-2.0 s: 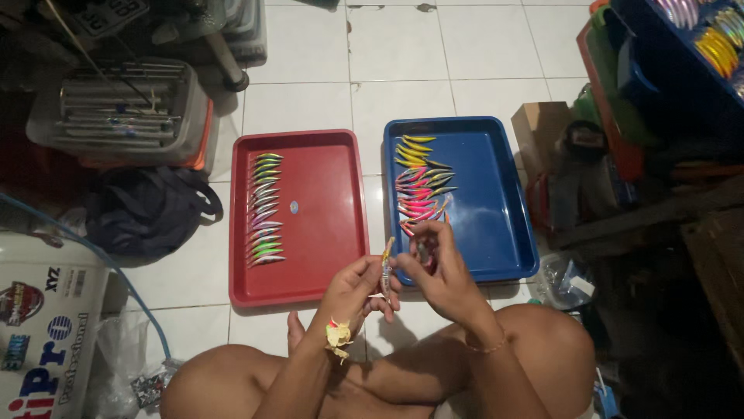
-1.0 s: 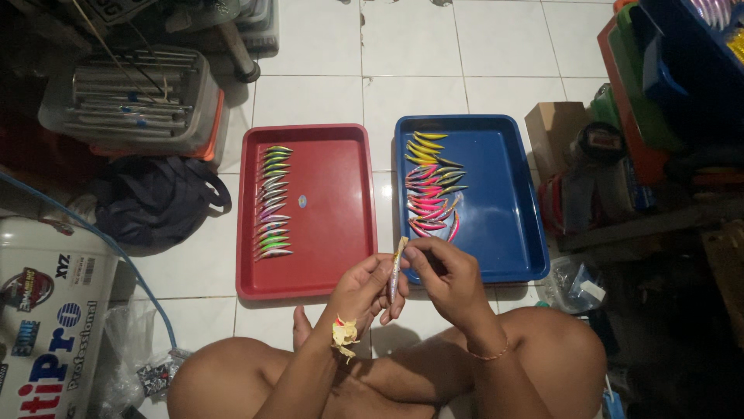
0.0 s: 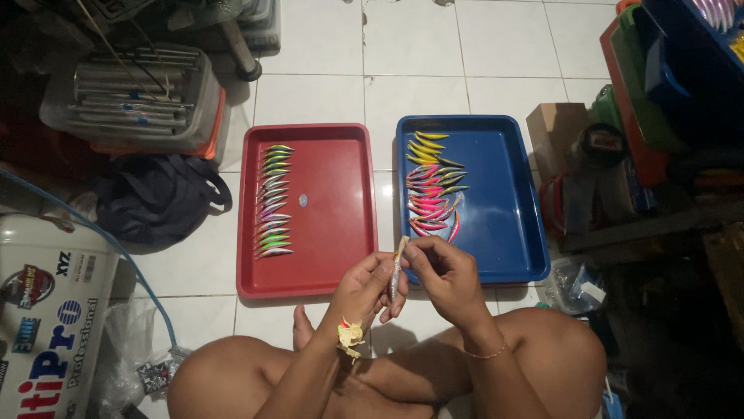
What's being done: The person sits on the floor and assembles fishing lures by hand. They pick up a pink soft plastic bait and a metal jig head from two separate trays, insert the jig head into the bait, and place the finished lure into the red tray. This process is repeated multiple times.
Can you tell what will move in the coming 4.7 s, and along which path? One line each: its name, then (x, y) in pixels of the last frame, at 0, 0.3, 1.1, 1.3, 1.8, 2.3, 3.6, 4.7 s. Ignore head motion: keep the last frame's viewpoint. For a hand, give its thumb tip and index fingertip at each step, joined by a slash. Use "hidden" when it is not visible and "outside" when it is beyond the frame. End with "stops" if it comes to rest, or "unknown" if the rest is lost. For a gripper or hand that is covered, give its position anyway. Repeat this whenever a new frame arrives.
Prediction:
pink fishing lure: (396, 274) (398, 274) (392, 253) (384, 249) (386, 253) (387, 253) (374, 263) (360, 253)
left hand: (390, 261)/(404, 261) (392, 263)/(406, 262) (395, 262)/(391, 250) (387, 258)/(385, 243) (389, 259)/(389, 240) (392, 261)/(391, 242) (380, 258)/(388, 244) (364, 246)/(370, 243)
right hand: (408, 250)/(400, 254) (410, 248)/(406, 253) (412, 242)/(408, 240) (415, 240)/(408, 235) (402, 252)/(395, 238) (401, 252)/(396, 238) (403, 259)/(397, 235) (402, 263)/(393, 249)

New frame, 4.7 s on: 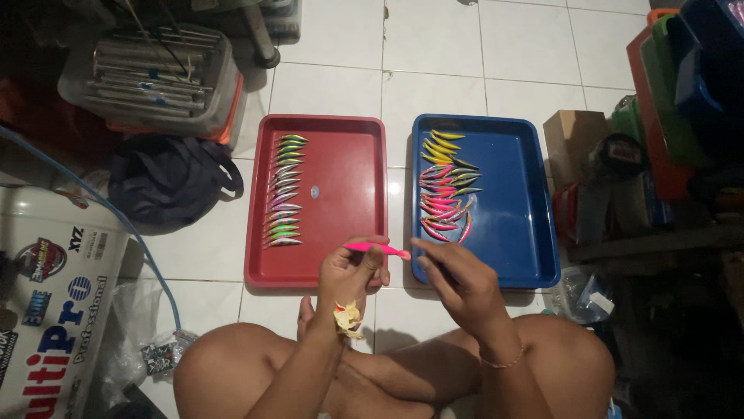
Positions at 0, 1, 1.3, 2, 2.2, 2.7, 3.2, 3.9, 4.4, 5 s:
pink fishing lure: (374, 248) (373, 248) (373, 248) (376, 253) (375, 253) (378, 251) (380, 253) (377, 249) (384, 256) (396, 255)
small craft knife: hidden hidden hidden hidden hidden (433, 280) (442, 265) (434, 275) (432, 273) (447, 266)
left hand: (379, 241)/(385, 239) (383, 240)/(388, 243) (382, 237)/(385, 246) (386, 245)/(390, 245) (381, 248)/(388, 248) (390, 246)/(390, 232) (385, 261)/(379, 219) (387, 258)/(380, 227) (389, 259)/(393, 241) (391, 254)/(405, 255)
right hand: (420, 261)/(412, 246) (416, 267)/(400, 255) (416, 270)/(400, 258) (417, 269)/(404, 263) (419, 254)/(411, 242) (402, 270)/(401, 267) (408, 263)/(405, 269) (397, 275)/(397, 269) (396, 268)/(397, 265) (413, 253)/(412, 249)

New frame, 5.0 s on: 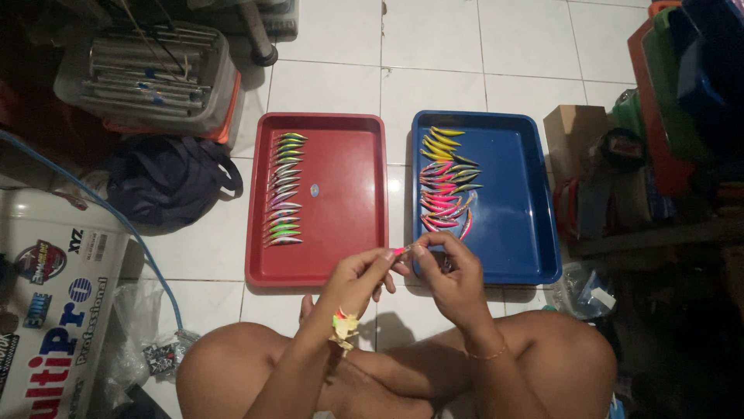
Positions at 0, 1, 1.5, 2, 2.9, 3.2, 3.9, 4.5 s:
pink fishing lure: (395, 254) (401, 260) (395, 270) (414, 270) (376, 248) (379, 249) (397, 260) (405, 257)
small craft knife: (446, 264) (458, 270) (464, 273) (471, 261) (402, 321) (377, 342) (441, 281) (448, 285)
left hand: (390, 252)/(404, 253) (401, 264)/(412, 251) (409, 264)/(417, 253) (414, 279)/(430, 260) (361, 238)/(363, 234) (352, 233)/(358, 233) (375, 253)/(379, 255) (396, 257)/(379, 245)
right hand: (412, 252)/(411, 248) (439, 259)/(422, 251) (435, 254)/(426, 243) (435, 246)/(433, 264) (339, 338)/(337, 305) (370, 325)/(337, 299) (403, 265)/(398, 250) (413, 261)/(405, 251)

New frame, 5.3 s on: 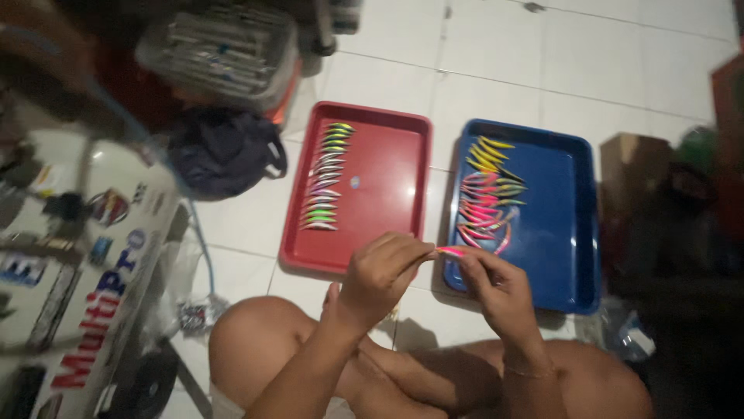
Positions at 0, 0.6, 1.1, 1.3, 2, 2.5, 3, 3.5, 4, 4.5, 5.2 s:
pink fishing lure: (453, 251) (357, 131) (366, 121) (372, 117) stops
pink fishing lure: (467, 240) (467, 240) (461, 232) (460, 234) (466, 236) (419, 257) (445, 263) (448, 252) (440, 261) (425, 243) (421, 238)
small craft knife: (494, 267) (495, 252) (467, 246) (469, 241) (472, 243) (475, 245) hidden hidden hidden hidden (485, 277)
left hand: (434, 252)/(437, 249) (351, 133)/(349, 131) (355, 122)/(349, 125) (362, 121)/(356, 122) (436, 218)/(429, 219) (418, 227)/(428, 230) (449, 249)/(454, 257) (453, 254)/(451, 252) (462, 260)/(458, 252) (440, 240)/(441, 245) (430, 233)/(434, 236)
right hand: (457, 253)/(447, 246) (476, 238)/(474, 231) (460, 245)/(465, 229) (463, 242)/(467, 233) (468, 245)/(476, 244) (447, 253)/(459, 226) (472, 248)/(467, 248) (475, 248)/(468, 243) (473, 252)/(474, 240) (468, 256)/(459, 264) (448, 261)/(446, 252)

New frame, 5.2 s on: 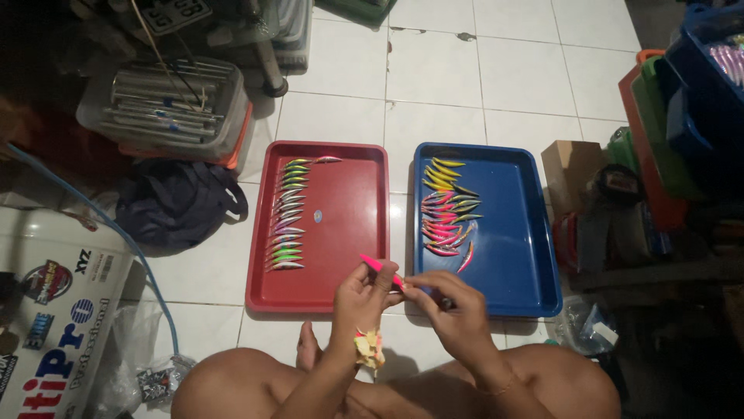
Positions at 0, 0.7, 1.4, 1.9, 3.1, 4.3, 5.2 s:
pink fishing lure: (382, 270) (389, 263) (398, 266) (394, 275) (402, 283) (418, 305) (415, 290)
small craft knife: (445, 303) (452, 292) (446, 300) (454, 284) (463, 286) (488, 265) (456, 302)
left hand: (389, 264)/(395, 267) (392, 268)/(395, 258) (404, 276)/(406, 260) (405, 276)/(409, 274) (407, 282)/(416, 276) (424, 302)/(435, 293) (413, 298)/(417, 289)
right hand: (409, 291)/(406, 283) (418, 287)/(413, 278) (416, 282)/(414, 290) (421, 276)/(416, 294) (440, 275)/(427, 270) (458, 249)/(446, 271) (424, 285)/(422, 284)

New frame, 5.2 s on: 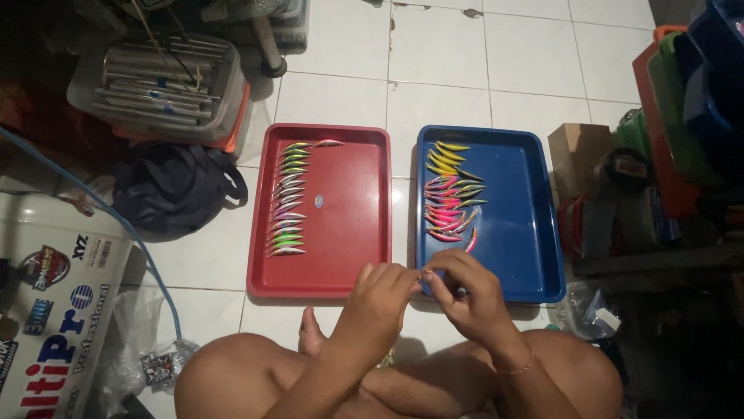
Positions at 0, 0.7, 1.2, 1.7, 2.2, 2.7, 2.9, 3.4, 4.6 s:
pink fishing lure: (418, 279) (409, 265) (398, 271) (400, 254) (422, 268) (425, 275) stops
small craft knife: (460, 292) (477, 276) (472, 282) (467, 290) (462, 297) (465, 301) (464, 304) (466, 308) hidden
left hand: (417, 288)/(421, 279) (414, 268)/(420, 259) (387, 251)/(388, 253) (375, 246)/(386, 246) (394, 266)/(406, 263) (398, 273)/(417, 267) (397, 274)/(405, 267) (388, 260)/(394, 267) (379, 255)/(377, 263)
right hand: (428, 274)/(426, 274) (455, 258)/(452, 247) (351, 365)/(362, 327) (403, 299)/(413, 265) (431, 279)/(419, 260) (433, 284)/(419, 269) (432, 285)/(419, 270) (434, 286)/(424, 265) (434, 284)/(422, 275)

